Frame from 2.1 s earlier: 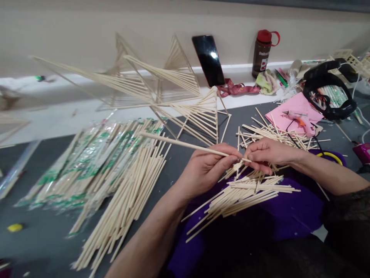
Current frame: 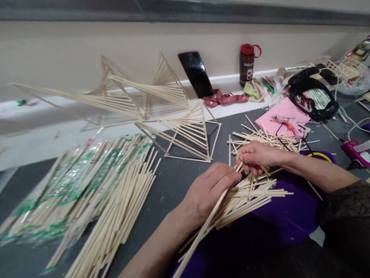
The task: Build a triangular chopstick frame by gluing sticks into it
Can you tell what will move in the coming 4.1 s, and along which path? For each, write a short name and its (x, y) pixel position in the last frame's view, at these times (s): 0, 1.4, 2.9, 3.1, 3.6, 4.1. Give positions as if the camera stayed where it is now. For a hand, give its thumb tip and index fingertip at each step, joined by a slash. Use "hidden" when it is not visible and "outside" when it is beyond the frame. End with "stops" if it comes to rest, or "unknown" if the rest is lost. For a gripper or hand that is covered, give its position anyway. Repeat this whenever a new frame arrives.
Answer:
wooden chopstick: (211, 216) (166, 157) (116, 186) (166, 154) (204, 140) (226, 149)
left hand: (232, 185)/(246, 181) (206, 154)/(211, 153) (199, 160)/(210, 159) (184, 151)/(196, 156) (221, 166)/(223, 178) (206, 168)/(215, 177)
right hand: (241, 162)/(239, 165) (224, 160)/(225, 161) (233, 152)/(231, 155) (245, 139)/(245, 143) (235, 117)/(218, 111) (250, 135)/(247, 137)

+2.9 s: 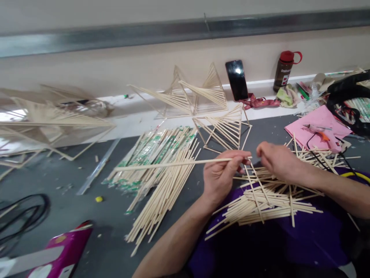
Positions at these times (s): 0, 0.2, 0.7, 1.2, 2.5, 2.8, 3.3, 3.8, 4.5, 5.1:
wooden chopstick: (185, 163) (215, 145) (242, 138) (261, 150) (221, 135) (218, 135) (217, 133) (218, 134) (216, 134) (214, 135)
left hand: (240, 155)/(247, 156) (229, 146)/(235, 151) (254, 165)/(253, 175) (243, 163)/(247, 173) (163, 148)/(169, 137) (189, 124)/(181, 108) (191, 121)/(188, 113) (194, 124)/(192, 116) (196, 123)/(193, 115) (196, 122)/(192, 114)
right hand: (264, 153)/(261, 156) (276, 143)/(275, 147) (275, 122)/(261, 114) (285, 140)/(280, 142) (244, 151)/(244, 155) (246, 148)/(242, 153) (245, 149)/(243, 153) (244, 149)/(243, 154) (246, 152)/(241, 152) (241, 155)/(239, 154)

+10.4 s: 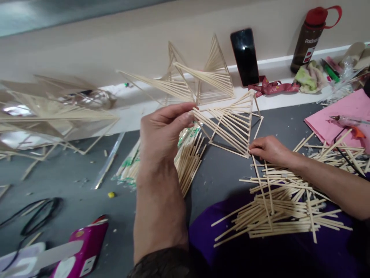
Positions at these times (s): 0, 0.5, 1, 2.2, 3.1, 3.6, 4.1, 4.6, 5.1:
wooden chopstick: (221, 132) (222, 130) (222, 132) (222, 131) (193, 176) (259, 199) (282, 238) (288, 229) (285, 233)
left hand: (196, 113)/(191, 105) (196, 112)/(193, 104) (194, 114)/(193, 106) (198, 113)/(192, 105) (216, 125)/(215, 133) (288, 174)/(279, 163) (321, 207)/(304, 189) (332, 218)/(308, 195) (337, 222)/(310, 194)
right hand: (251, 151)/(251, 156) (251, 151)/(250, 156) (251, 152)/(250, 158) (252, 151)/(250, 156) (250, 154)/(246, 153) (281, 172)/(281, 162) outside outside outside

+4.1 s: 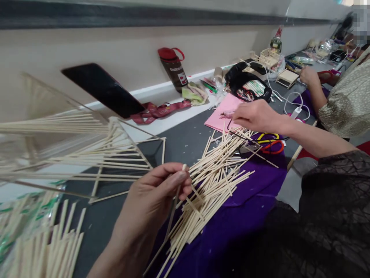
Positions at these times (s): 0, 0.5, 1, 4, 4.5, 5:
wooden chopstick: (172, 216) (188, 208) (186, 213) (125, 212) (108, 203) (73, 179)
scissors with yellow and red handles: (260, 144) (260, 144) (258, 145) (125, 108) (145, 124) (161, 127)
left hand: (194, 174)/(186, 172) (209, 176)/(204, 174) (210, 176)/(204, 172) (131, 169)/(132, 169) (112, 158)/(116, 162) (54, 146)/(65, 148)
right hand: (233, 119)/(236, 122) (276, 143)/(272, 140) (274, 144)/(270, 141) (138, 158)/(128, 144) (150, 159)/(151, 141) (177, 155)/(178, 136)

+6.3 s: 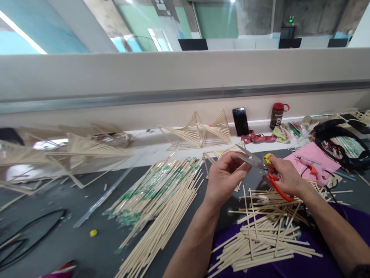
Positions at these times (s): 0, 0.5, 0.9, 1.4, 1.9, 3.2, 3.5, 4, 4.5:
wooden chopstick: (240, 176) (241, 177) (239, 175) (240, 176) (248, 173) stops
scissors with yellow and red handles: (265, 168) (264, 167) (266, 168) (268, 167) (266, 165) (269, 163) (265, 164) (272, 166) (271, 163)
left hand: (250, 165)/(247, 163) (245, 164)/(248, 168) (246, 166)/(246, 176) (251, 165)/(249, 171) (244, 158)/(244, 159) (246, 159)/(244, 158) (243, 158)/(241, 163) (253, 163)/(251, 178) (250, 160)/(248, 164)
right hand: (264, 176)/(272, 173) (264, 177)/(272, 175) (268, 177)/(272, 176) (273, 176)/(274, 174) (268, 173)/(270, 171) (271, 172)/(274, 170) (267, 174)/(272, 173) (274, 173)/(279, 172) (274, 171)/(279, 171)

